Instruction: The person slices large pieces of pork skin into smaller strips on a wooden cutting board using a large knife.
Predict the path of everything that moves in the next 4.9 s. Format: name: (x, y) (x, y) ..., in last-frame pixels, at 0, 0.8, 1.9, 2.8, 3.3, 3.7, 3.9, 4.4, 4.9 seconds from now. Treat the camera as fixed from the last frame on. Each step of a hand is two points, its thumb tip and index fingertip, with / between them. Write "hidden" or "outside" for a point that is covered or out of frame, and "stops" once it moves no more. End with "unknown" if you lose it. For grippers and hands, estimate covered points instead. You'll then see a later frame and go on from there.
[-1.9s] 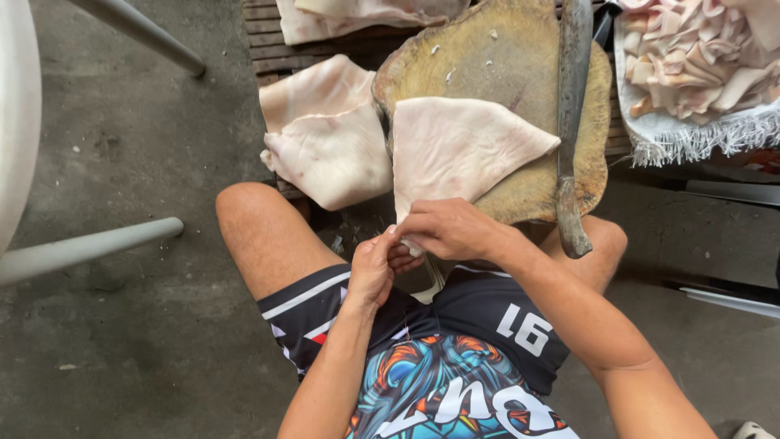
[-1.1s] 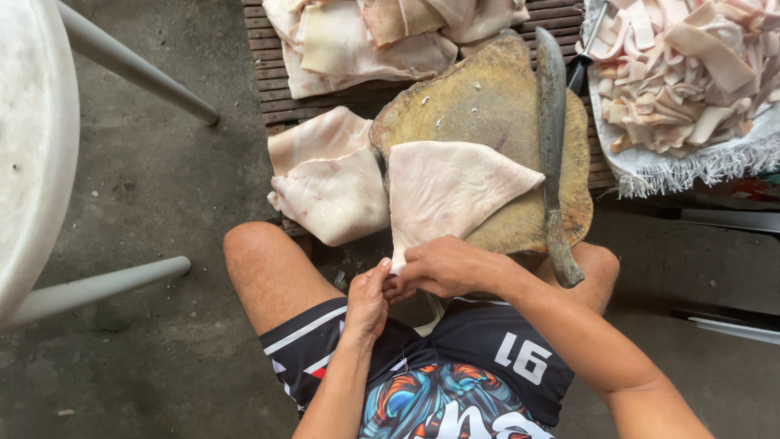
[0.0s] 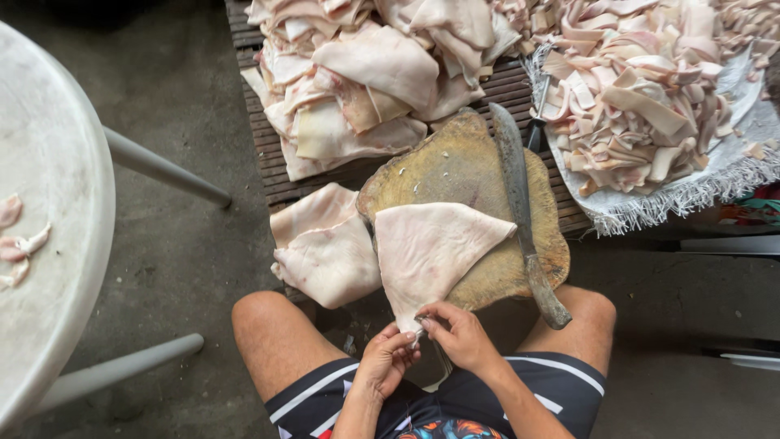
large triangular pork skin: (429, 249) (412, 256) (431, 243) stops
small razor blade: (418, 321) hidden (423, 313) (413, 330) (408, 335) (422, 315) (411, 334) (412, 335) (411, 321)
left hand: (411, 334)/(413, 327) (412, 319)/(411, 315) (403, 319)/(415, 313) (403, 316)/(413, 317) (400, 316)/(413, 313) (404, 329)/(408, 322) stops
right hand: (426, 322)/(420, 314) (410, 239)/(409, 229) (429, 319)/(425, 310) (422, 327)/(418, 318) (418, 330)/(413, 321) (425, 325)/(422, 315) (420, 328)/(415, 319) stops

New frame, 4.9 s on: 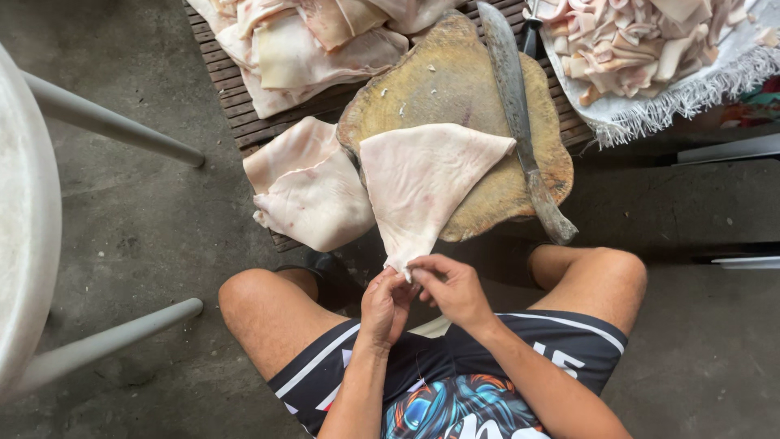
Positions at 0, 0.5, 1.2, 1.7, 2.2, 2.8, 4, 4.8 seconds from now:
large triangular pork skin: (422, 177) (421, 175) (423, 180) (416, 177) (418, 175) (420, 182) (430, 161) (281, 174)
small razor blade: (409, 270) (410, 270) (414, 276) (410, 274) (412, 263) (410, 285) (477, 260) (475, 221)
left hand: (401, 278)/(406, 272) (401, 277)/(408, 273) (400, 276)/(413, 258) (404, 275)/(413, 258) (405, 278)/(414, 262) (407, 278)/(416, 262) (383, 192)/(391, 194) (354, 107)/(353, 112)
right hand: (420, 277)/(412, 270) (419, 276)/(411, 269) (421, 273)/(413, 264) (420, 276)/(413, 267) (420, 271)/(412, 264) (419, 277)/(411, 269) (483, 263)/(481, 256) (485, 222)/(479, 220)

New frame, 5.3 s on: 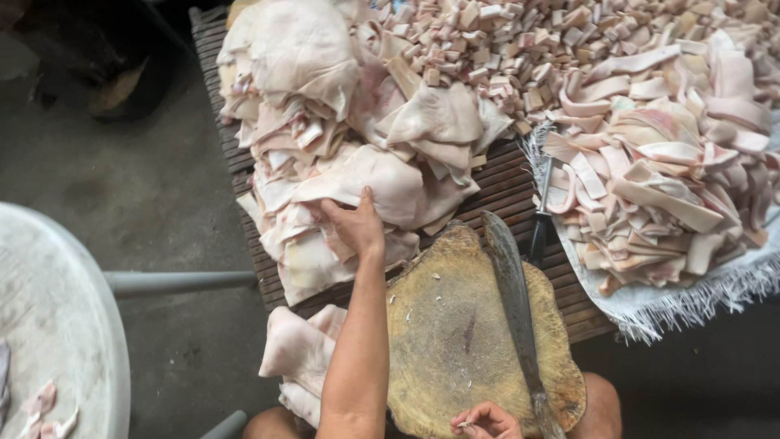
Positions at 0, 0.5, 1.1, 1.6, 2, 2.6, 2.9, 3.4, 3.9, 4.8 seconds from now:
smaller triangular pork skin: (368, 183) (367, 198) (426, 357) (400, 375) (387, 383) (378, 389) (364, 399) (364, 400) (376, 386) (368, 401)
small razor blade: (464, 423) (478, 426) (497, 431) outside outside hidden hidden hidden outside hidden
left hand: (366, 185)/(330, 191) (360, 195)/(357, 190) (376, 315)/(377, 297) (377, 406)/(384, 396) (374, 419)/(377, 408) (355, 409)/(362, 404) (357, 398)/(363, 396) (350, 402)/(358, 397) (352, 407)/(370, 394) (352, 413)/(365, 399)
right hand: (466, 417)/(468, 413) (479, 384)/(478, 376) (508, 434)/(504, 427) outside/(470, 434) outside/(447, 437) outside outside outside outside (392, 437)/outside

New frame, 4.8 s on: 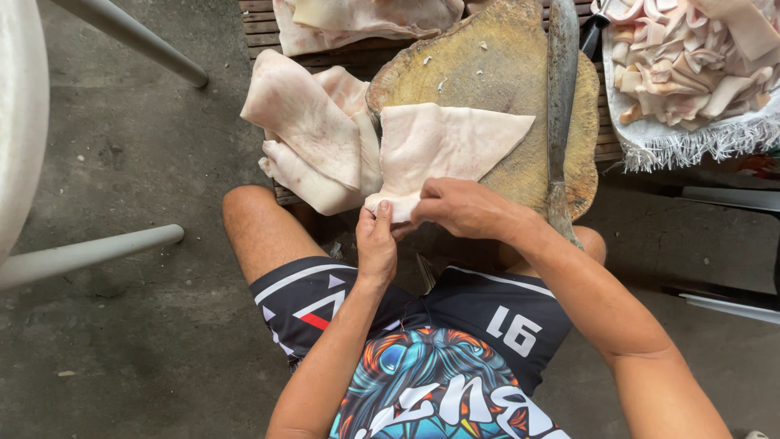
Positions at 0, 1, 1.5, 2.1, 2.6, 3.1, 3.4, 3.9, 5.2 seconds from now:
small razor blade: hidden (446, 237) (417, 229) (417, 226) (418, 230) (445, 220) (443, 219) (427, 226) (465, 223)
left hand: (382, 201)/(393, 197) (380, 206)/(393, 201) (394, 218)/(401, 208) (394, 219)/(401, 215) (392, 220)/(400, 210) (380, 220)/(398, 209) (418, 219)/(421, 211) (412, 221)/(420, 218) (404, 225)/(405, 218)
right hand: (429, 220)/(415, 221) (459, 234)/(451, 231) (423, 230)/(423, 219) (419, 229)/(418, 225) (425, 232)/(423, 226) (451, 224)/(451, 219) (447, 224)/(447, 219) (431, 231)/(431, 227) (473, 228)/(473, 224)

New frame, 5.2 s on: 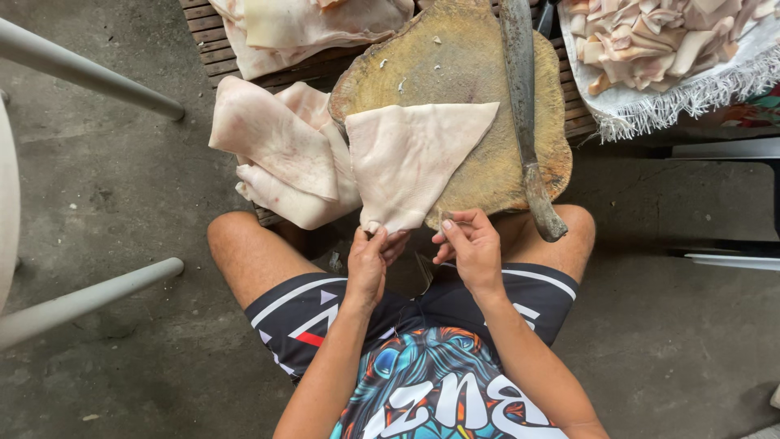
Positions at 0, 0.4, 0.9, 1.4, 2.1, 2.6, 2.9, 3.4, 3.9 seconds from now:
smaller triangular pork skin: (406, 155) (413, 156) (411, 153) (410, 155) (412, 159) (321, 168) (338, 153) (323, 162) (323, 162)
small razor blade: (441, 218) (431, 227) (389, 229) (410, 232) (441, 237) (457, 230) (453, 199) (433, 225) (480, 216)
left hand: (382, 227)/(384, 220) (369, 214)/(383, 208) (359, 220)/(374, 218) (350, 219)/(374, 215) (392, 220)/(386, 209) (270, 156)/(266, 158) (333, 153)/(306, 129) (446, 229)/(428, 205) (439, 277)/(442, 256)
right hand: (450, 223)/(450, 219) (438, 231)/(439, 224) (391, 233)/(389, 229) (391, 241)/(391, 233) (450, 242)/(442, 238) (471, 228)/(467, 224) (461, 208)/(456, 202) (444, 233)/(433, 229) (489, 219)/(482, 215)

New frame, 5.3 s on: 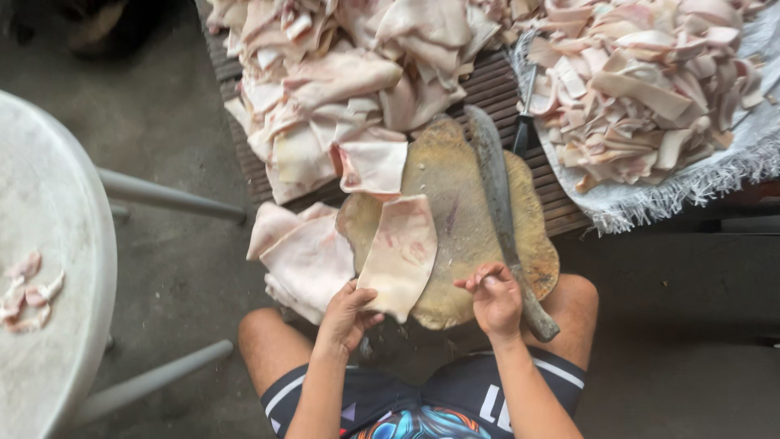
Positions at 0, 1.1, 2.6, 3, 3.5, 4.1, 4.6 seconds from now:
yellowish rectangular pork skin: (400, 256) (294, 259) (276, 252) stops
pork skin with red stamp: (372, 165) (372, 165) (410, 263) (412, 265) (410, 268) (312, 243) (303, 240)
left hand: (372, 289)/(375, 277) (349, 263)/(338, 257) (353, 238)/(365, 230) (349, 239)/(360, 230) (342, 247)/(366, 244) (297, 230)/(283, 213) (358, 138)/(350, 124)
right hand: (488, 279)/(485, 274) (490, 274)/(488, 272) (507, 279)/(502, 276) (506, 272)/(501, 270) (496, 269)/(488, 250) (501, 270)/(493, 256) (479, 262)/(476, 255)

